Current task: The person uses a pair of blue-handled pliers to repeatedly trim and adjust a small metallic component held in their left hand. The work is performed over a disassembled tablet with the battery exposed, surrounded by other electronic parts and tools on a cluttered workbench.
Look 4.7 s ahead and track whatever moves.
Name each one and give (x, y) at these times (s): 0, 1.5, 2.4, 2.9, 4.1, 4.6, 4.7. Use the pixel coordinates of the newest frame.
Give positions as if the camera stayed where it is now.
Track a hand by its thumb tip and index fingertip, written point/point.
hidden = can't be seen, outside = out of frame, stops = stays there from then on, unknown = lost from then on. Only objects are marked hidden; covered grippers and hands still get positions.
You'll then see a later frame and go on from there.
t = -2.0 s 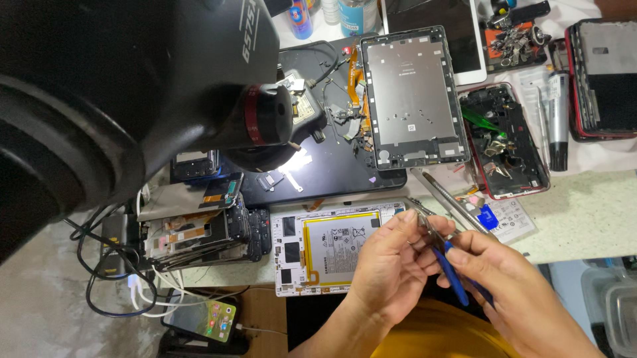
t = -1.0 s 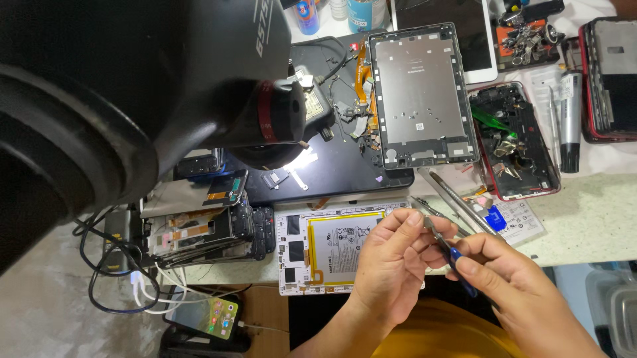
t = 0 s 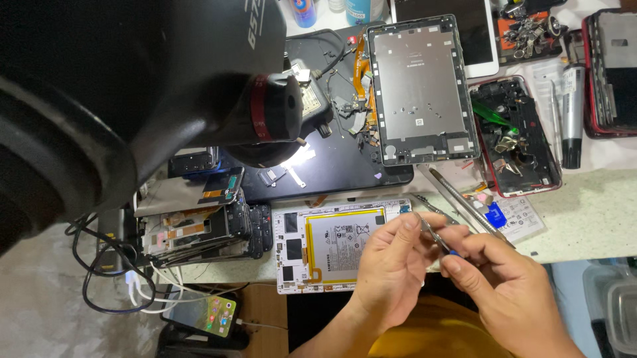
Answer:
left hand: (408, 219)/(436, 226) (415, 214)/(442, 238) (413, 205)/(439, 225) (416, 202)/(441, 223) (409, 213)/(419, 220) (412, 218)/(422, 225) (411, 218)/(422, 224)
right hand: (455, 265)/(454, 257) (458, 264)/(444, 246) (450, 257)/(446, 260) (458, 255)/(440, 241) (453, 261)/(437, 265) (449, 264)/(440, 268) (450, 266)/(443, 268)

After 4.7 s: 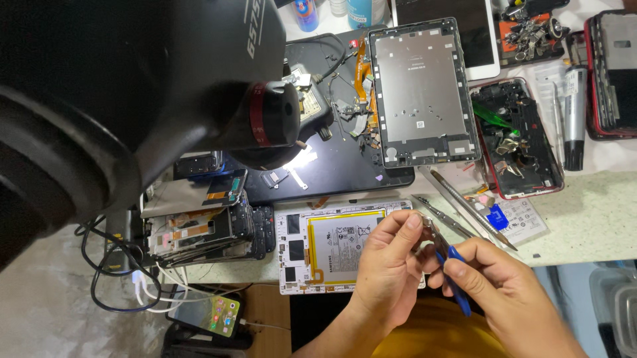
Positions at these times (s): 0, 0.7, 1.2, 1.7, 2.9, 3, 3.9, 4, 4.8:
blue-handled pliers: (449, 260) (445, 260) (444, 258) (443, 256) (469, 272) (468, 271) (471, 263) (466, 263) (448, 264)
small metallic component: (425, 222) (424, 231) (427, 232) (429, 231) (432, 243) (430, 242) (429, 237) (428, 238) (420, 231)
left hand: (411, 219)/(423, 225) (413, 223)/(444, 242) (416, 222)/(437, 246) (417, 220)/(436, 244) (425, 250)/(435, 241) (424, 247)/(432, 239) (421, 249)/(428, 235) (424, 247)/(424, 234) (406, 233)/(414, 232)
right hand: (451, 267)/(444, 269) (450, 272)/(457, 268) (451, 274)/(452, 263) (449, 270)/(454, 272) (450, 275)/(470, 253) (449, 274)/(468, 252) (458, 271)/(472, 244) (459, 275)/(462, 255) (447, 280)/(447, 274)

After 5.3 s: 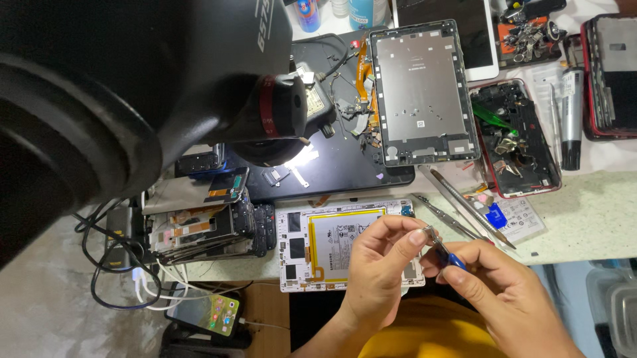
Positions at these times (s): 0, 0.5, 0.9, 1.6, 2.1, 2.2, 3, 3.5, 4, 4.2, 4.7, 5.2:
small metallic component: (429, 232) (424, 231) (423, 226) (426, 225) (427, 223) (427, 223) (434, 223) (438, 216) (431, 217) (432, 222) (433, 222) (429, 217)
left hand: (419, 237)/(421, 232) (410, 229)/(416, 231) (412, 226)/(418, 225) (413, 225)/(422, 228) (413, 224)/(420, 226) (413, 224)/(420, 225) (423, 223)/(433, 224) (425, 215)/(439, 219) (419, 213)/(441, 223) (417, 219)/(437, 223) (419, 221)/(427, 224) (416, 217)/(423, 222)
right hand: (452, 272)/(443, 263) (447, 274)/(432, 263) (443, 268)/(435, 267) (445, 268)/(436, 266) (448, 265)/(439, 257) (447, 261)/(440, 241) (463, 258)/(459, 269) (472, 245)/(441, 253) (456, 261)/(460, 257) (460, 275)/(465, 267) (458, 270)/(462, 260) (454, 252)/(442, 248)

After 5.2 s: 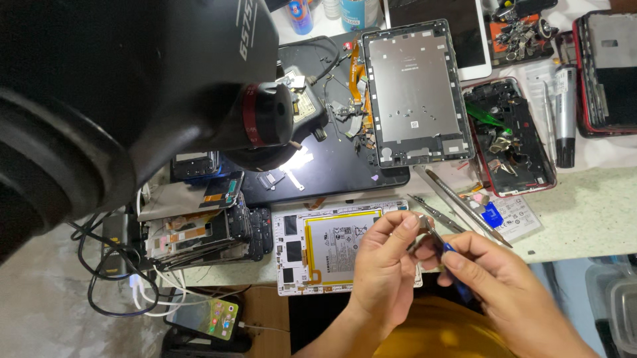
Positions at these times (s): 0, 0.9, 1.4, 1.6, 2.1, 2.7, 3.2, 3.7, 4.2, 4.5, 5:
left hand: (409, 221)/(416, 225) (414, 225)/(416, 226) (410, 224)/(418, 223) (412, 225)/(416, 224) (410, 225)/(415, 227) (410, 224)/(414, 226) (412, 230)/(419, 230) (414, 238)/(415, 234) (416, 229)/(417, 226) (417, 228)/(419, 227) (410, 226)/(416, 237)
right hand: (449, 254)/(437, 250) (443, 259)/(427, 250) (469, 252)/(439, 245) (453, 261)/(436, 254) (444, 266)/(437, 260) (450, 261)/(439, 250) (446, 261)/(430, 245) (448, 269)/(460, 254) (443, 265)/(442, 265) (442, 264)/(440, 242) (437, 262)/(439, 250)

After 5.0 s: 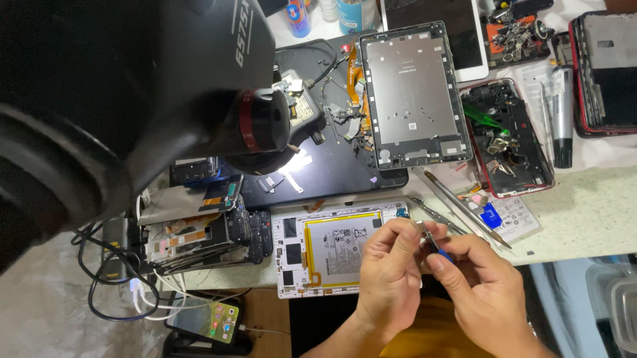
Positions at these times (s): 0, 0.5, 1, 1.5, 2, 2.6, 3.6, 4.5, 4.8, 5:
blue-handled pliers: (441, 253) (439, 257) (439, 251) (437, 247) (451, 249) (456, 252) (446, 253) (443, 250) (442, 255) (442, 245)
small metallic component: (419, 226) (417, 229) (420, 227) (418, 219) (422, 221) (425, 225) (426, 226) (430, 217) (431, 223) (424, 219)
left hand: (409, 228)/(415, 238) (401, 225)/(429, 235) (406, 226)/(436, 231) (409, 221)/(429, 222) (414, 225)/(414, 224) (415, 228)/(415, 230) (412, 227)/(432, 231) (416, 212)/(431, 229) (417, 215)/(431, 231) (412, 220)/(434, 219)
right hand: (436, 263)/(438, 251) (435, 267)/(441, 249) (441, 261)/(439, 258) (438, 255)/(434, 254) (445, 261)/(456, 256) (448, 263)/(455, 242) (441, 264)/(447, 255) (438, 258)/(447, 251) (437, 261)/(446, 252) (438, 253)/(442, 254)

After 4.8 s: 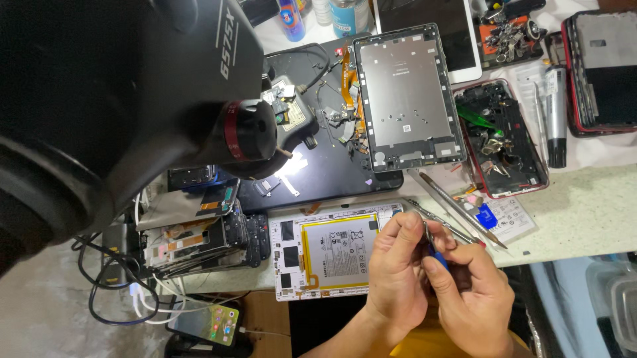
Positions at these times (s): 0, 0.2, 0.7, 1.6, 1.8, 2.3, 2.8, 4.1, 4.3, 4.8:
blue-handled pliers: (437, 257) (438, 247) (442, 252) (465, 255) (464, 258) (454, 262) (439, 264) (447, 274) (444, 274) (443, 265)
small metallic component: (425, 225) (418, 221) (418, 220) (423, 235) (424, 240) (425, 238) (421, 240) (421, 246) (420, 244) (422, 237)
left hand: (411, 218)/(425, 233) (406, 222)/(428, 221) (413, 229)/(422, 220) (411, 240)/(413, 236) (413, 243)/(417, 239) (415, 239)/(439, 236) (405, 235)/(436, 248) (419, 254)/(419, 241) (417, 251)/(415, 242) (419, 243)/(418, 236)
right hand: (432, 263)/(441, 253) (434, 255)/(438, 256) (438, 263)/(436, 240) (471, 270)/(457, 248) (475, 271)/(458, 252) (460, 272)/(466, 268) (448, 276)/(450, 273) (441, 281)/(450, 259) (439, 279)/(445, 258) (440, 272)/(441, 258)

